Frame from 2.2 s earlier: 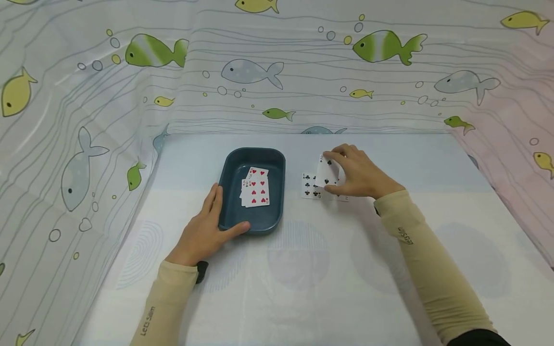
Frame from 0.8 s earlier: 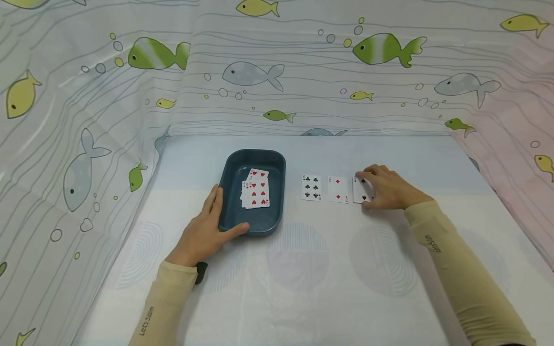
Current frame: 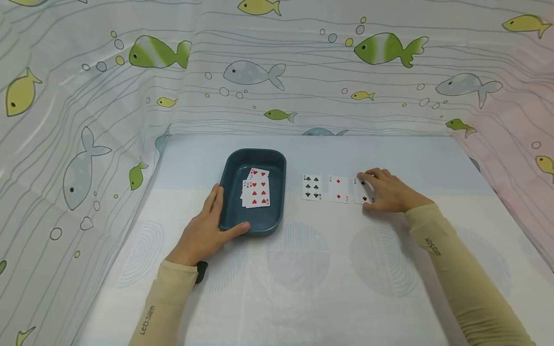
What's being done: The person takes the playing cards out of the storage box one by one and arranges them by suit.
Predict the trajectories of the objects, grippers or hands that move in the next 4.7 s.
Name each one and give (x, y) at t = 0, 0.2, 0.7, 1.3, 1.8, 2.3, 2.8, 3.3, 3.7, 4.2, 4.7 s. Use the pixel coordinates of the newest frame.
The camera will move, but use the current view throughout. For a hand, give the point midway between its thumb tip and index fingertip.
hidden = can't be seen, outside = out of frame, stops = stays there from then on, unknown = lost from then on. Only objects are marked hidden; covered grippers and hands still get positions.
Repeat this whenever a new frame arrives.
right hand: (358, 190) (356, 188) (341, 180) (314, 176) (286, 170) (262, 176) (247, 186) (248, 191) stops

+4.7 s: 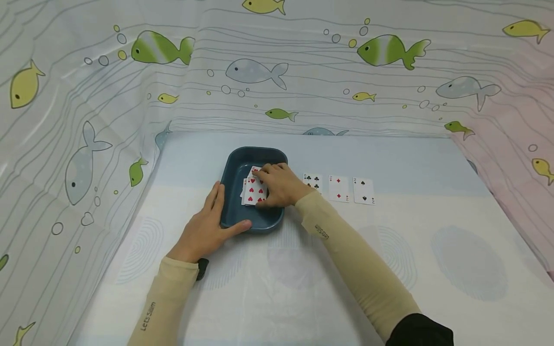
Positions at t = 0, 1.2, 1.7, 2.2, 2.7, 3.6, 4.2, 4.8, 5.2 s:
six of hearts card: (255, 190) (258, 181) (271, 174) (301, 172) (334, 177) (390, 190) stops
right hand: (248, 189) (252, 181) (264, 174) (294, 173) (329, 179) (383, 191) (382, 195) stops

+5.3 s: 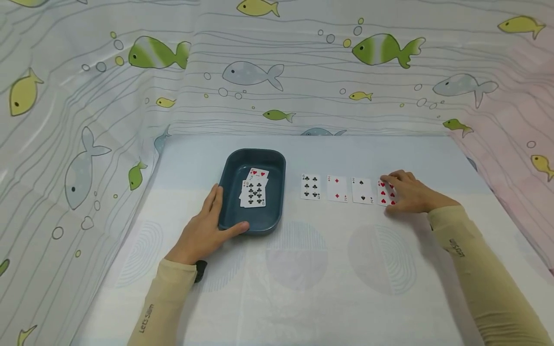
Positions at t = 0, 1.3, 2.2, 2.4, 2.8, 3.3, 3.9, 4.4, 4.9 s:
right hand: (379, 194) (310, 179) (261, 165) (252, 168) (241, 182) (240, 192) stops

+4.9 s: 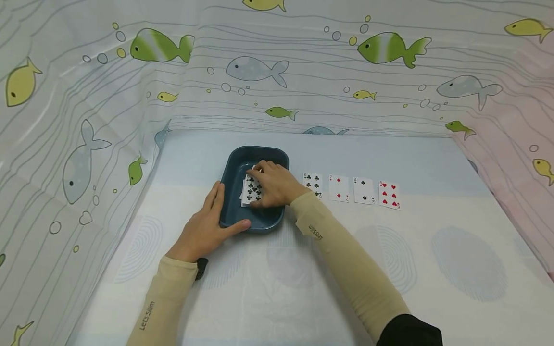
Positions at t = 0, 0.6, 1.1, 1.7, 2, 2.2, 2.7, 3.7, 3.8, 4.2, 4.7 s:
ten of clubs card: (254, 190) (253, 189) (252, 188) (254, 183) (263, 182) (271, 182) (299, 187) (311, 216) stops
right hand: (242, 188) (239, 189) (241, 187) (244, 183) (254, 183) (261, 183) (288, 188) (302, 217) stops

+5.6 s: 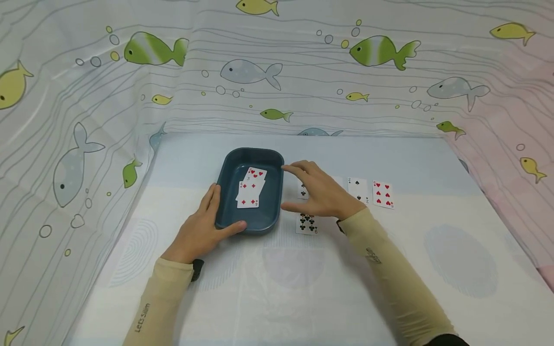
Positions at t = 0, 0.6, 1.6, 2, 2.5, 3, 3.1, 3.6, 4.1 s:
four of diamonds card: (248, 194) (248, 194) (246, 193) (245, 193) (244, 192) (244, 189) (244, 188) (242, 183) (246, 180)
right hand: (277, 187) (252, 172) (237, 191) (238, 192) (239, 190) (237, 188) (237, 188) (235, 184) (240, 180)

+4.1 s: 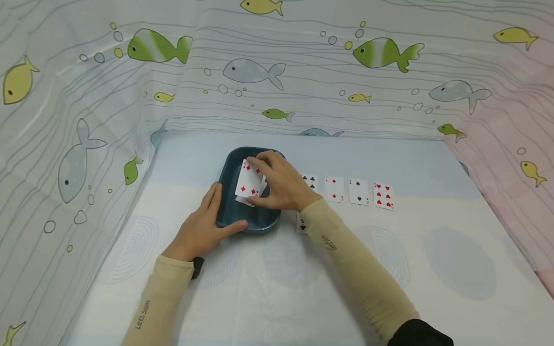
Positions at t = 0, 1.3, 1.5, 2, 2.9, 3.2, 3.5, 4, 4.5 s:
four of diamonds card: (249, 179) (312, 193) (321, 199) (334, 213) (336, 218) stops
right hand: (242, 179) (307, 194) (315, 200) (327, 214) (329, 221) (329, 219) (324, 212) (315, 202) (297, 191)

